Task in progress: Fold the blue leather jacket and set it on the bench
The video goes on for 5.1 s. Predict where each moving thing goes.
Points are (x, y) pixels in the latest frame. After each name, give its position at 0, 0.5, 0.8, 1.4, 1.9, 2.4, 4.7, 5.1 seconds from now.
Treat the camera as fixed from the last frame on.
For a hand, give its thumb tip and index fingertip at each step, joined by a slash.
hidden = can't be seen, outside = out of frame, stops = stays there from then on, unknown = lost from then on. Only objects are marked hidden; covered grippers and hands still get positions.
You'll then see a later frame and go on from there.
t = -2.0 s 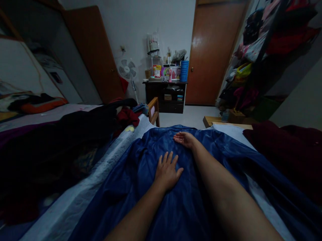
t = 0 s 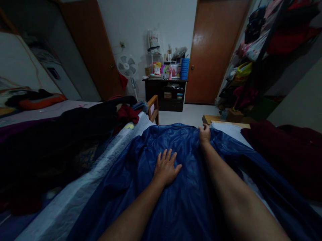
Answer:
blue leather jacket: (179, 181) (179, 181) (179, 181) (179, 181) (179, 181) (181, 180) (200, 183) (197, 183)
right hand: (197, 127)/(195, 126) (184, 159)/(184, 152) (185, 182)/(187, 168) (187, 214)/(189, 192) (188, 230)/(189, 204) (187, 230)/(189, 205) unknown

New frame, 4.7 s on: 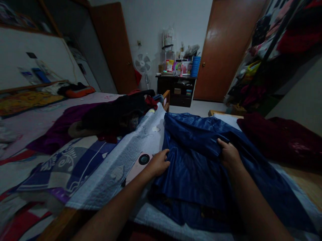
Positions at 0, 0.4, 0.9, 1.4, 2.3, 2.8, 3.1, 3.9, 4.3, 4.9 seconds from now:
left hand: (167, 163)/(170, 151) (153, 160)/(157, 150) (151, 160)/(154, 157) (160, 160)/(162, 155) (170, 166)/(171, 159) (178, 176)/(176, 168) (173, 166)/(173, 167) (173, 159)/(174, 151) (173, 159)/(174, 151) (172, 147)/(173, 144)

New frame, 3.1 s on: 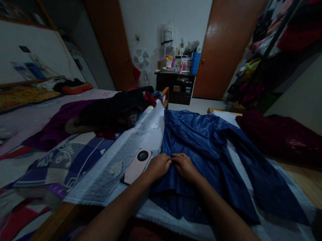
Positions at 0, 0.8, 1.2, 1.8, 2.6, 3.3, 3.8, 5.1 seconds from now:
blue leather jacket: (200, 159) (198, 162) (196, 161) (195, 157) (192, 155) (185, 154) (184, 153) (190, 157)
left hand: (171, 162)/(172, 163) (172, 155)/(172, 148) (171, 156)/(172, 148) (171, 143)/(172, 141) (165, 143)/(168, 139) (145, 134)/(148, 124) (167, 136)/(172, 131) (176, 153)/(176, 147)
right hand: (176, 163)/(170, 161) (198, 145)/(194, 141) (207, 142)/(209, 138) (212, 136)/(210, 136) (201, 136)/(199, 137) (176, 143)/(174, 139) (173, 149)/(173, 143) (200, 174)/(201, 164)

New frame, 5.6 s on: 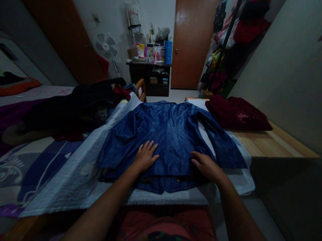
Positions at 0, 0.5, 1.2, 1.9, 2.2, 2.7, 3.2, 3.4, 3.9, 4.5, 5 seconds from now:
left hand: (158, 155)/(157, 145) (173, 166)/(173, 152) (172, 167)/(173, 153) (183, 167)/(190, 156) (199, 176)/(203, 158) (198, 179)/(202, 167) (198, 181)/(202, 167) (200, 177)/(202, 167) (197, 164)/(198, 149) (196, 165)/(199, 151) (197, 165)/(199, 152)
right hand: (193, 159)/(190, 153) (207, 163)/(212, 163) (212, 165)/(220, 171) (219, 164)/(215, 164) (211, 162)/(215, 164) (207, 147)/(209, 149) (201, 139)/(203, 138) (197, 132)/(201, 133) (195, 120)/(198, 120) (193, 122)/(199, 123) (194, 127)/(199, 127)

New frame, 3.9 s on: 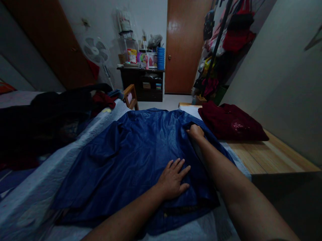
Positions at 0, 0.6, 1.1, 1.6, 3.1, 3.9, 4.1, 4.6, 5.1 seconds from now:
blue leather jacket: (159, 161) (159, 160) (159, 158) (159, 160) (153, 161) (153, 161) (153, 161) (153, 161) (150, 162)
left hand: (190, 187)/(191, 167) (189, 189)/(192, 170) (189, 190)/(192, 171) (190, 188)/(191, 170) (142, 162)/(141, 150) (137, 174)/(138, 159) (133, 175)/(139, 162) (128, 169)/(133, 160) (102, 164)/(105, 155)
right hand: (187, 130)/(191, 130) (185, 133)/(192, 134) (186, 139)/(191, 139) (189, 147)/(193, 145) (166, 157)/(172, 148) (165, 166)/(169, 154) (163, 168)/(165, 157) (160, 169)/(163, 156) (159, 163)/(162, 152)

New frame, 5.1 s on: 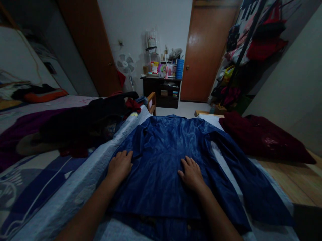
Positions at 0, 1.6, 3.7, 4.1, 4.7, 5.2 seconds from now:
blue leather jacket: (172, 167) hidden (190, 166) (190, 167) (187, 164) (186, 161)
right hand: (180, 171)/(182, 160) (169, 150)/(174, 142) (207, 140)/(206, 139) (214, 138)/(212, 138) (184, 137)/(181, 131) (176, 140)/(177, 136)

